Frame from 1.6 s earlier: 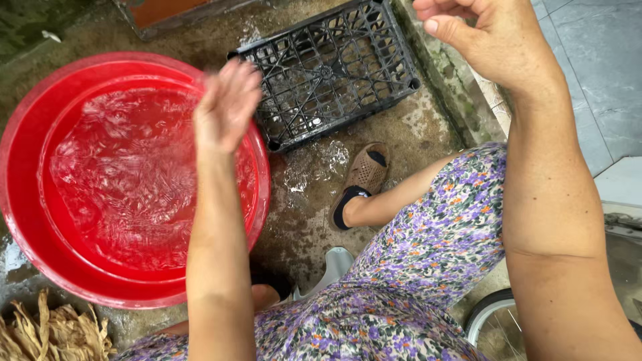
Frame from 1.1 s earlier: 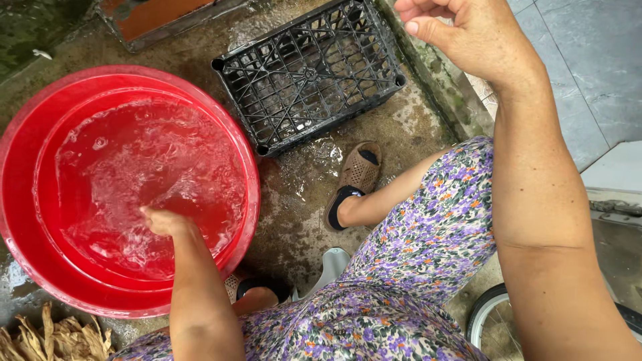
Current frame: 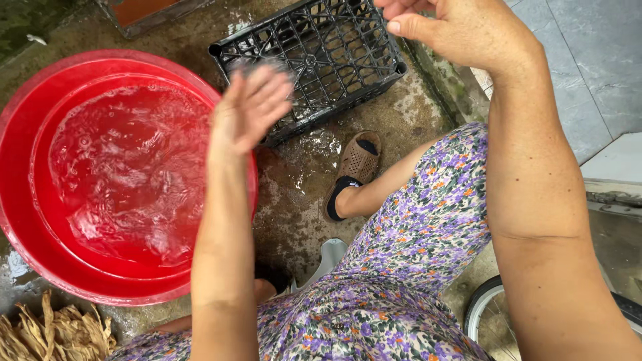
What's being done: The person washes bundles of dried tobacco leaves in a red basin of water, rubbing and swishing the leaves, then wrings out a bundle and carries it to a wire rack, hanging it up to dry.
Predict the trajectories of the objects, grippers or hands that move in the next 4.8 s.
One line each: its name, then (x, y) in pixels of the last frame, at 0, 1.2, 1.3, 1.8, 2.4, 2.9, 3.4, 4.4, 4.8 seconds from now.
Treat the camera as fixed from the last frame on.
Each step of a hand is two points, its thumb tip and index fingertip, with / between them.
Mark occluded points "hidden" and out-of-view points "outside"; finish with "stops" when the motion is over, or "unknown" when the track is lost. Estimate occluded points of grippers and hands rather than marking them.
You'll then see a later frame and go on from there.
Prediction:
left hand: (234, 75)/(266, 72) (287, 161)/(279, 137) (288, 168)/(282, 143) (290, 178)/(285, 154) (286, 171)/(281, 163) (293, 180)/(289, 176) (282, 173)/(293, 162) (276, 173)/(289, 164) (273, 167)/(286, 161)
right hand: (391, 29)/(383, 7) (278, 100)/(281, 77) (268, 124)/(269, 98) (330, 79)/(347, 50) (237, 109)/(219, 77) (247, 126)/(231, 94) (301, 30)/outside (275, 97)/(273, 64) (362, 65)/(378, 39)

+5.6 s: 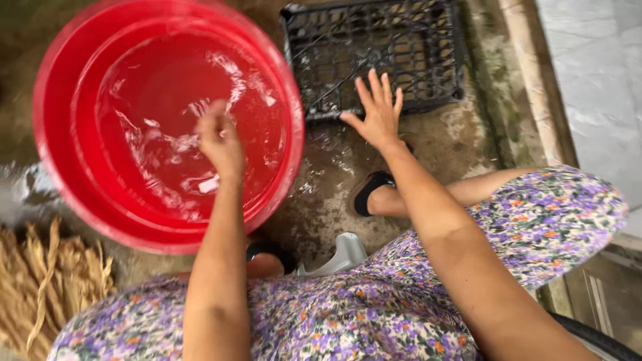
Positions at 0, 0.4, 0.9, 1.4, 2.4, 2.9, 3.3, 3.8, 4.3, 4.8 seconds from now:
left hand: (225, 116)/(224, 103) (184, 139)/(191, 132) (217, 86)/(213, 71) (213, 43)/(243, 37) (198, 69)/(190, 64) (288, 10)/(324, 14) (162, 124)/(168, 122) (351, 45)/(366, 57) (195, 141)/(204, 132) (335, 36)/(339, 37)
right hand: (343, 117)/(358, 82) (348, 90)/(353, 72) (346, 77)/(351, 61) (347, 81)/(352, 63) (347, 79)/(348, 64) (348, 79)/(351, 65) (344, 80)/(348, 65) (347, 69)/(351, 60) (350, 67)/(347, 57) (343, 97)/(355, 72)

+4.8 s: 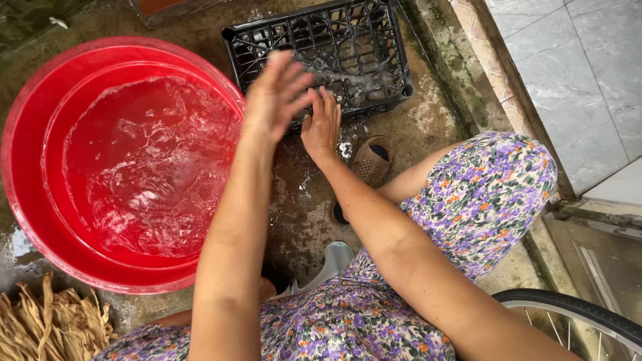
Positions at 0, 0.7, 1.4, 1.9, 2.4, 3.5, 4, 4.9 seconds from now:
tied bundle of dried leaves: (72, 323) (72, 323) (72, 323) (72, 323) (72, 323) (140, 330) (137, 330) outside
tied bundle of dried leaves: (26, 326) (26, 326) (26, 326) (26, 326) (26, 326) outside outside outside
left hand: (277, 57)/(287, 55) (216, 114)/(232, 106) (141, 243)/(122, 221) outside outside outside outside outside
right hand: (307, 110)/(312, 84) (297, 109)/(298, 85) (191, 143)/(192, 121) (193, 217)/(188, 208) (152, 193)/(148, 179) (189, 259)/(152, 227) (189, 260)/(152, 231) (177, 259)/(138, 236)

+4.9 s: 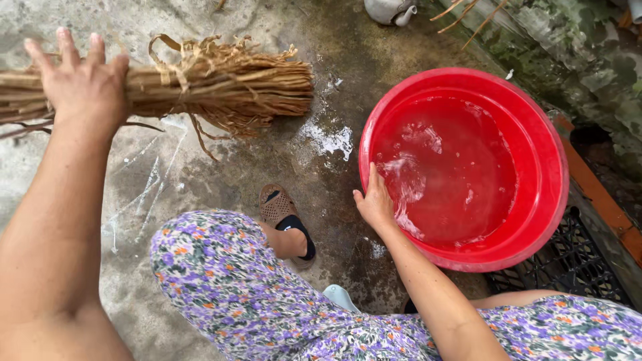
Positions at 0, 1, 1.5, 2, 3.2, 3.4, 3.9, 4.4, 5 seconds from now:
tied bundle of dried leaves: (176, 98) (248, 101) (357, 72) (548, 112) (422, 191) (416, 185) (429, 188) (421, 191) (443, 183)
tied bundle of dried leaves: (176, 78) (137, 59) (165, 178) (203, 182) stops
left hand: (119, 91)/(120, 58) (226, 76)/(230, 60) (199, 128)/(181, 110) (317, 141)/(322, 109) (400, 227)/(407, 197) (402, 226)/(410, 196) (404, 233)/(416, 198) (401, 212)/(412, 199) (414, 233)/(425, 193)
right hand: (356, 192)/(377, 162) (258, 130)/(269, 65) (353, 52)/(375, 19) outside (453, 193)/(467, 189) (447, 179)/(460, 169) (458, 203)/(486, 192) (444, 204)/(470, 188) (471, 203)/(506, 193)

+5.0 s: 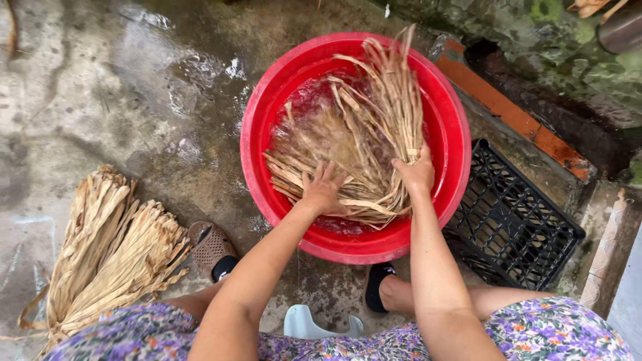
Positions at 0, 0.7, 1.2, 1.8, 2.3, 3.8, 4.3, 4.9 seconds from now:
tied bundle of dried leaves: (361, 150) (387, 72) (274, 69) (133, 83) stops
tied bundle of dried leaves: (105, 266) (105, 266) (105, 266) (105, 266) (103, 288) (218, 86) (318, 141) (306, 163)
left hand: (350, 217)/(347, 170) (411, 96)/(375, 44) (179, 42)/(167, 39) outside (128, 316)/(58, 290) (300, 105)/(285, 78) (330, 175)/(338, 119) (317, 178)/(323, 141)
right hand: (394, 161)/(423, 138) (369, 80)/outside (368, 118)/(367, 105) (346, 158)/(344, 149) (358, 179)/(360, 171) (435, 147)/(435, 135) (430, 156)/(469, 150) (362, 174)/(373, 142)

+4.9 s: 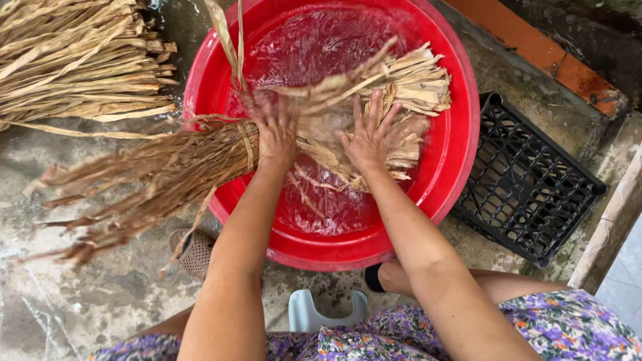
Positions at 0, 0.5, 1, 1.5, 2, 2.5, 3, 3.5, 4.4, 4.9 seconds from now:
tied bundle of dried leaves: (281, 130) (287, 121) (270, 120) (307, 126) (332, 131) (319, 126) (294, 123) (294, 116) (236, 13) outside
left hand: (296, 146)/(296, 102) (309, 140)/(305, 113) (212, 155)/(168, 159) (270, 89)/(242, 39) (307, 93)/(310, 52) (276, 108)/(271, 88) (290, 139)/(265, 159) (296, 135)/(274, 131) (230, 95)/(185, 67) (5, 113)/(59, 130)
right hand: (347, 134)/(356, 95) (340, 135)/(346, 118) (327, 161)/(340, 156) (325, 178)/(330, 169) (321, 182)/(326, 175) (335, 171)/(343, 175) (351, 112)/(377, 91) (348, 142)/(363, 132) (327, 80)/(335, 64) (115, 47)/outside

